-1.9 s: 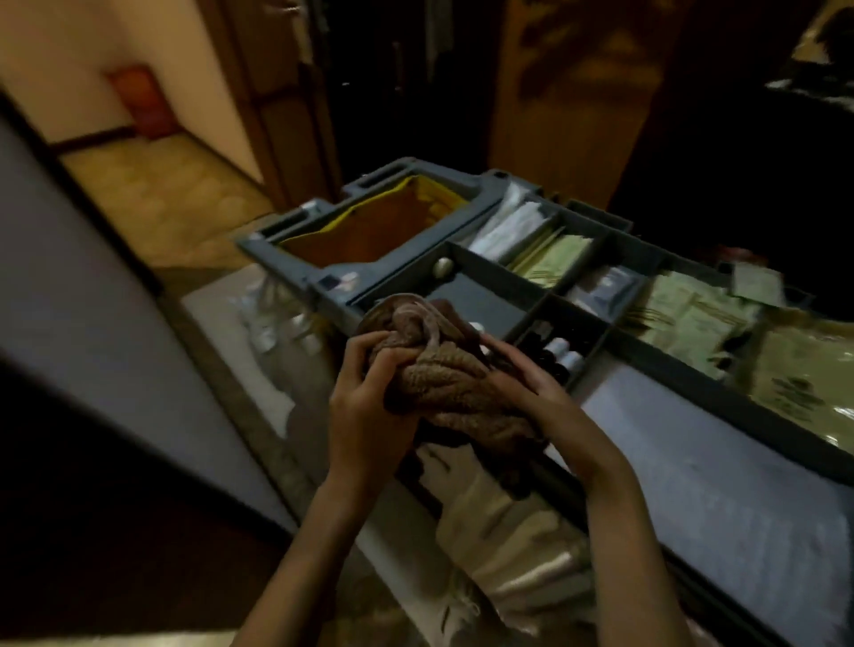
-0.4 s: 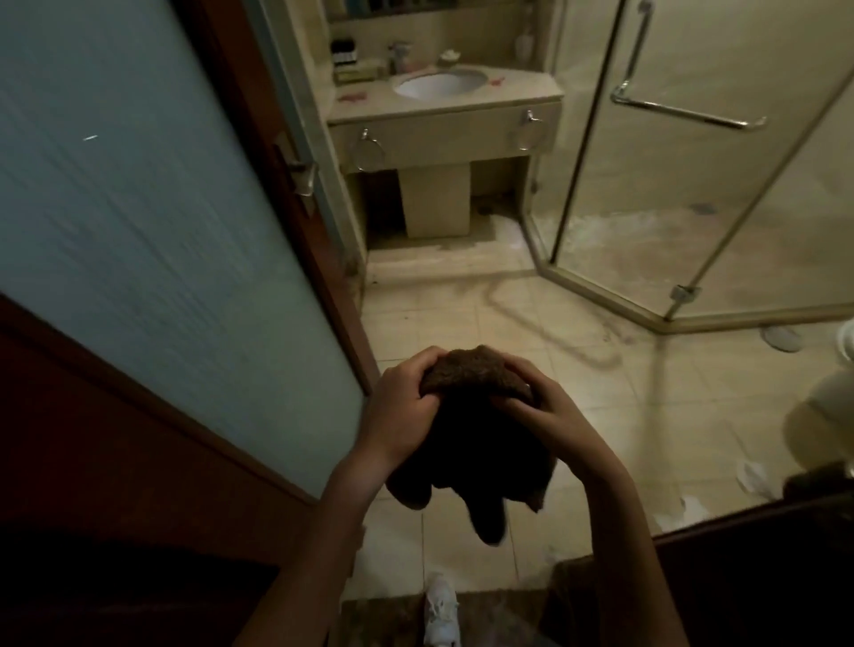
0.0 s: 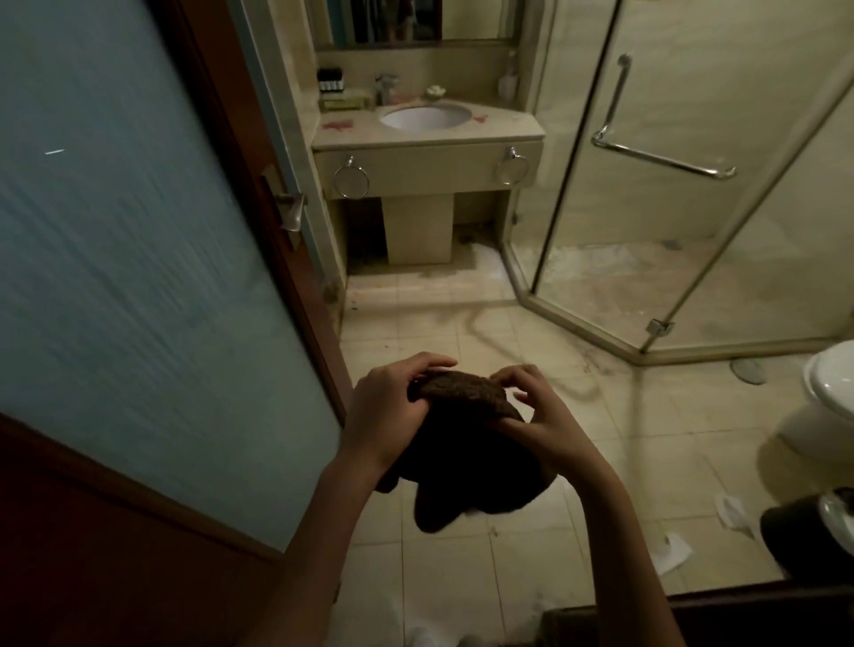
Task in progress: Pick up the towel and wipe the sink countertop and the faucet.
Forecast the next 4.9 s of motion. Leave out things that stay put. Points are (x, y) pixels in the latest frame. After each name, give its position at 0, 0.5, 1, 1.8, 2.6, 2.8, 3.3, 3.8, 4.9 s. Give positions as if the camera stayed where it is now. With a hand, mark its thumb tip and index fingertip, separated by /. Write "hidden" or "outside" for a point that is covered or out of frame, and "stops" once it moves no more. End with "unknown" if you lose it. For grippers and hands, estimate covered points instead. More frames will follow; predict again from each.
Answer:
brown towel: (464, 443) (491, 336) (505, 228) (441, 124) (410, 88) (401, 91) (382, 126) (363, 123) (368, 118)
left hand: (424, 394)/(459, 359) (473, 293)/(486, 272) (479, 204)/(490, 191) (450, 127)/(437, 116) (408, 79)/(405, 77) (394, 82)/(392, 81) (349, 132)/(334, 130) (337, 133)/(328, 137) (329, 133)/(315, 129)
right hand: (483, 419)/(485, 393) (510, 293)/(511, 278) (515, 228)/(516, 224) (446, 105)/(445, 112) (405, 93)/(409, 70) (400, 98)/(396, 74) (378, 117)/(378, 106) (359, 113)/(360, 110) (350, 126)/(342, 127)

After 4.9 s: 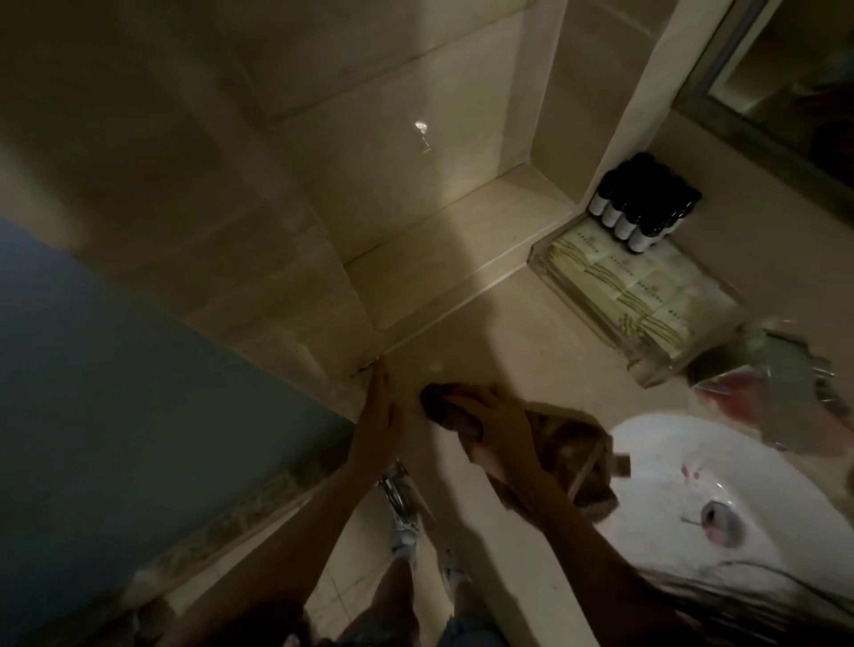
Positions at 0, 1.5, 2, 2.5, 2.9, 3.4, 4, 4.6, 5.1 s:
brown towel: (540, 447) (496, 458) (545, 400) (518, 540) (525, 424) (483, 512) outside outside outside
right hand: (462, 426)/(446, 405) (413, 411)/(415, 390) (526, 351)/(541, 320) (447, 510)/(448, 469) (501, 374)/(523, 343) (400, 479)/(419, 448) outside outside outside

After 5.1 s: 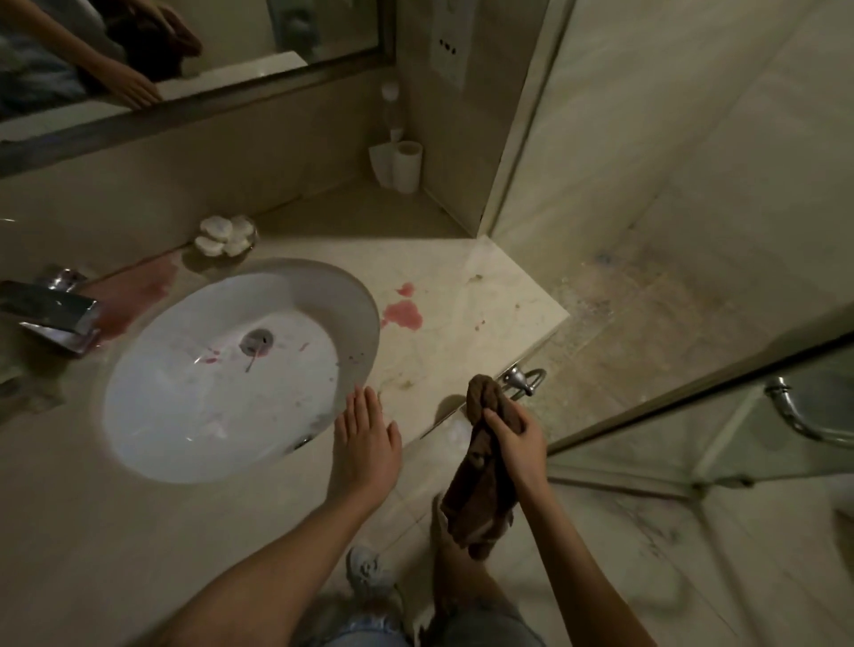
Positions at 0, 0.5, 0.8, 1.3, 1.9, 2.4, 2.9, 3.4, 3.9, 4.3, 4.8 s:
brown towel: (483, 467) (498, 403) (517, 361) (504, 353) (446, 309) (479, 283) (501, 333) (440, 369) (464, 319) (526, 337) (505, 304)
left hand: (392, 419)/(365, 386) (401, 386)/(369, 379) (399, 372)/(370, 362) (389, 373)/(369, 361) (382, 372)/(359, 367) (384, 384)/(364, 366) (368, 406)/(349, 374) (358, 414)/(335, 386) (357, 415)/(339, 383) (368, 399)/(348, 372) (386, 370)/(373, 351)
right hand: (485, 413)/(488, 396) (506, 357)/(510, 345) (531, 307)/(554, 305) (491, 322)/(508, 300) (377, 331)/(373, 320) (425, 269)/(429, 252) (455, 370)/(441, 354) (382, 406)/(376, 389) (400, 319)/(403, 299) (478, 357)/(473, 336) (440, 304)/(444, 282)

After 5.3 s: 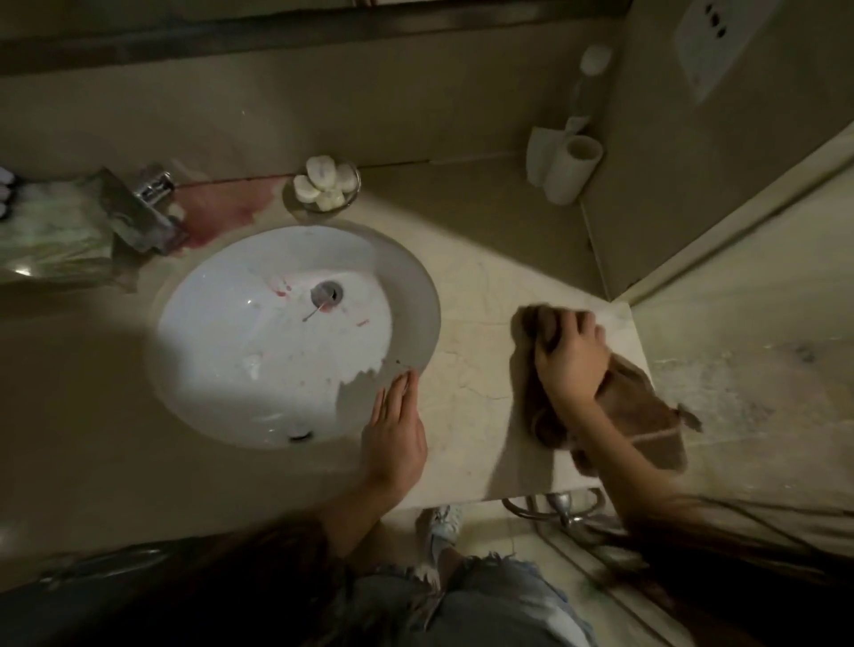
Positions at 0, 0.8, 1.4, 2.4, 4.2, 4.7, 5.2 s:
brown towel: (600, 398) (525, 442) (279, 507) (421, 472) (449, 233) (297, 223) (227, 193)
glass dish of white soaps: (326, 185) (326, 185) (326, 185) (326, 185) (307, 219) (214, 264) (196, 289)
left hand: (412, 412)/(410, 380) (412, 417)/(412, 383) (154, 478)/(164, 439) (272, 449)/(283, 408) (289, 241)/(295, 245) (197, 280)/(204, 276) (178, 311)/(183, 300)
right hand: (542, 344)/(557, 327) (446, 428)/(472, 373) (199, 505)/(237, 455) (403, 433)/(449, 415) (411, 189)/(451, 169) (238, 216)/(254, 183) (186, 182)/(194, 136)

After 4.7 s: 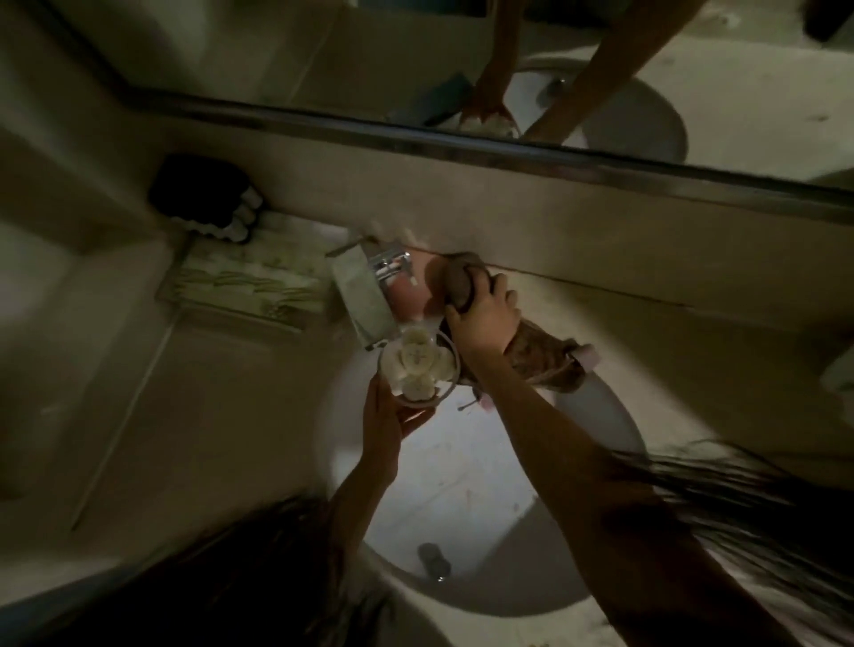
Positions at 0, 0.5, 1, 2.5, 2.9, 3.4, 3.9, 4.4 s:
brown towel: (507, 334) (459, 296) (459, 313) (704, 491) (701, 496) (677, 487) (455, 389) (365, 357)
glass dish of white soaps: (419, 365) (393, 387) (396, 382) (676, 330) (667, 337) stops
left hand: (397, 376)/(398, 363) (368, 400)/(372, 383) (368, 396)/(373, 382) (633, 327)/(613, 318) (631, 327)/(612, 322) (602, 343)/(600, 335) (429, 410)/(437, 388) (327, 362)/(331, 339)
right hand: (450, 307)/(476, 275) (424, 274)/(448, 228) (420, 282)/(413, 256) (742, 478)/(742, 441) (736, 473)/(733, 436) (706, 467)/(696, 421) (465, 346)/(490, 333) (399, 318)/(419, 310)

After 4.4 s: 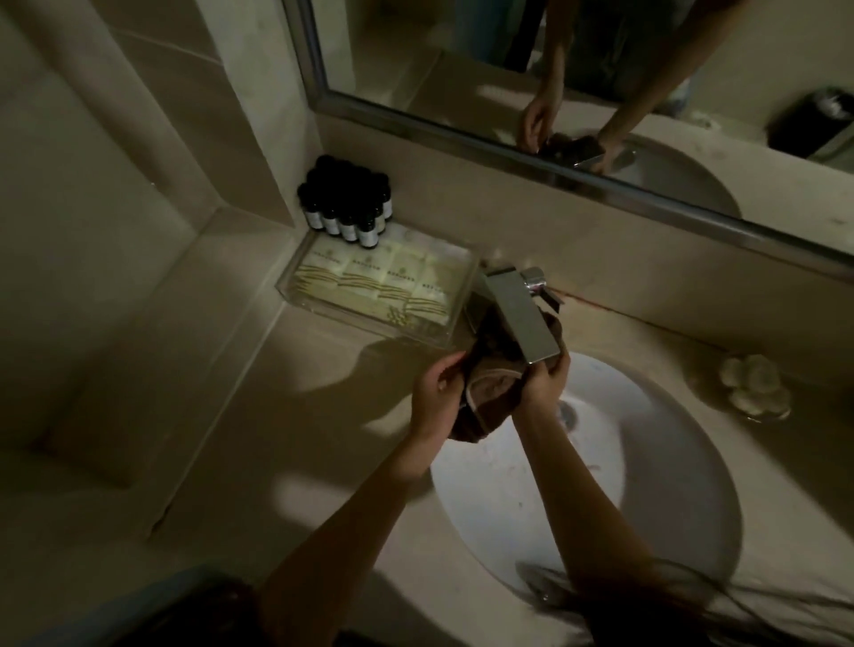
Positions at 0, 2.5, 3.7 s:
brown towel: (496, 374) (640, 349) (566, 355)
left hand: (464, 374)/(471, 353) (630, 372)/(637, 339) (532, 400)/(528, 370)
right hand: (533, 341)/(544, 335) (662, 339)/(659, 325) (522, 315)/(526, 296)

